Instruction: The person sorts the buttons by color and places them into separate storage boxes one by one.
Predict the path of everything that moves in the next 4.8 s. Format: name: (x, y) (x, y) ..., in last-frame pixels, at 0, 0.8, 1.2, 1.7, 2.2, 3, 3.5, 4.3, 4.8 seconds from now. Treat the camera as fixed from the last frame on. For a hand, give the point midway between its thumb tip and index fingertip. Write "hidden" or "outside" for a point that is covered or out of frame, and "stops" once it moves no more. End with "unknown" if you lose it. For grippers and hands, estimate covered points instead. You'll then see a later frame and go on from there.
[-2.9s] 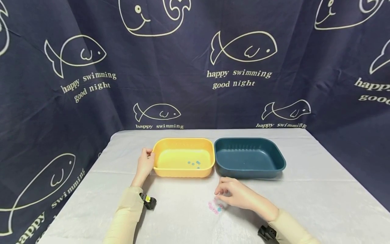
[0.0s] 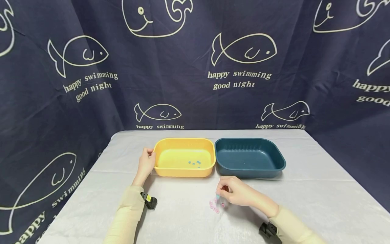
small blue button: (218, 197) (212, 176) (210, 170) (207, 163) (205, 159) (204, 155) (203, 153) (203, 151) (203, 161)
right hand: (222, 195) (216, 175) (215, 169) (211, 163) (209, 159) (209, 156) (208, 154) stops

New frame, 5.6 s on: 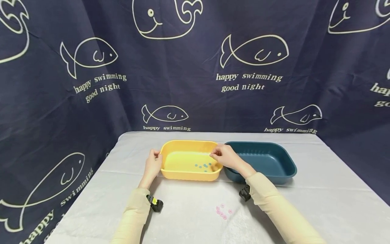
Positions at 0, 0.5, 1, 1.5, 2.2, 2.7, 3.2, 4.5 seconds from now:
right hand: (214, 157) (220, 159) (225, 164) (229, 172) (228, 184) (227, 192) (226, 197) (227, 209)

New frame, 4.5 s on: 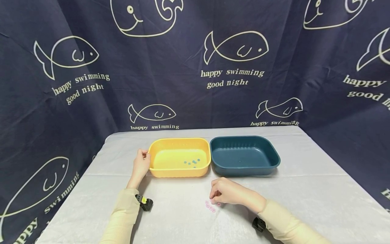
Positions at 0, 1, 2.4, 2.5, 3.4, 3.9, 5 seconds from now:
small pink button: (212, 201) (213, 200) (216, 173) (216, 170) (225, 158) (229, 155) (234, 154)
right hand: (215, 202) (218, 199) (220, 173) (221, 170) (229, 158) (233, 155) (239, 153)

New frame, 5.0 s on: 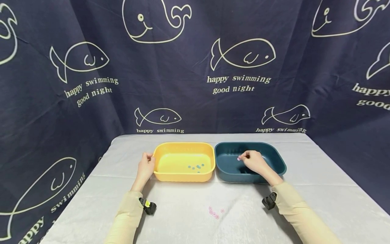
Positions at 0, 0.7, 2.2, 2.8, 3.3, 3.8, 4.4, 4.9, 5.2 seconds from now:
right hand: (244, 159) (247, 158) (241, 163) (234, 170) (230, 178) (226, 188) (224, 202) (225, 209) (226, 211)

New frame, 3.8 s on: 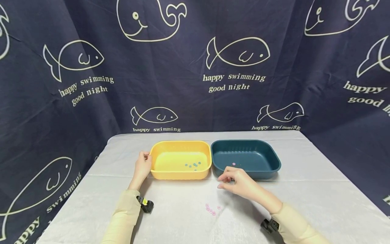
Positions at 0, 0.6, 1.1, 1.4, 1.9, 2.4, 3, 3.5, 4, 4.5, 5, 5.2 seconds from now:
small pink button: (219, 207) (219, 207) (219, 207) (219, 207) (219, 208) (219, 208) (218, 207) (219, 207) (220, 207) (219, 207) (219, 200) (219, 197)
right hand: (222, 185) (221, 199) (221, 205) (222, 207) (223, 210) (224, 210) (223, 209) (223, 207) (223, 208) (224, 206) (224, 200) (225, 196)

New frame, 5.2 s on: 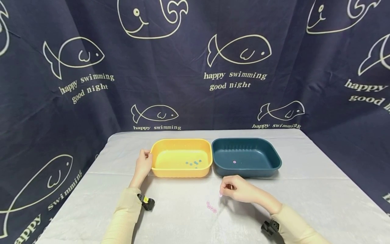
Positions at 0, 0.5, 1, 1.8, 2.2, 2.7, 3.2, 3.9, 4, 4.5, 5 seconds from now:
small pink button: (221, 195) (225, 180) (226, 171) (231, 160) (235, 158) (238, 156) (243, 157) (244, 156) (245, 157) (245, 162) (245, 162)
right hand: (226, 194) (229, 181) (231, 171) (236, 159) (240, 157) (244, 156) (249, 157) stops

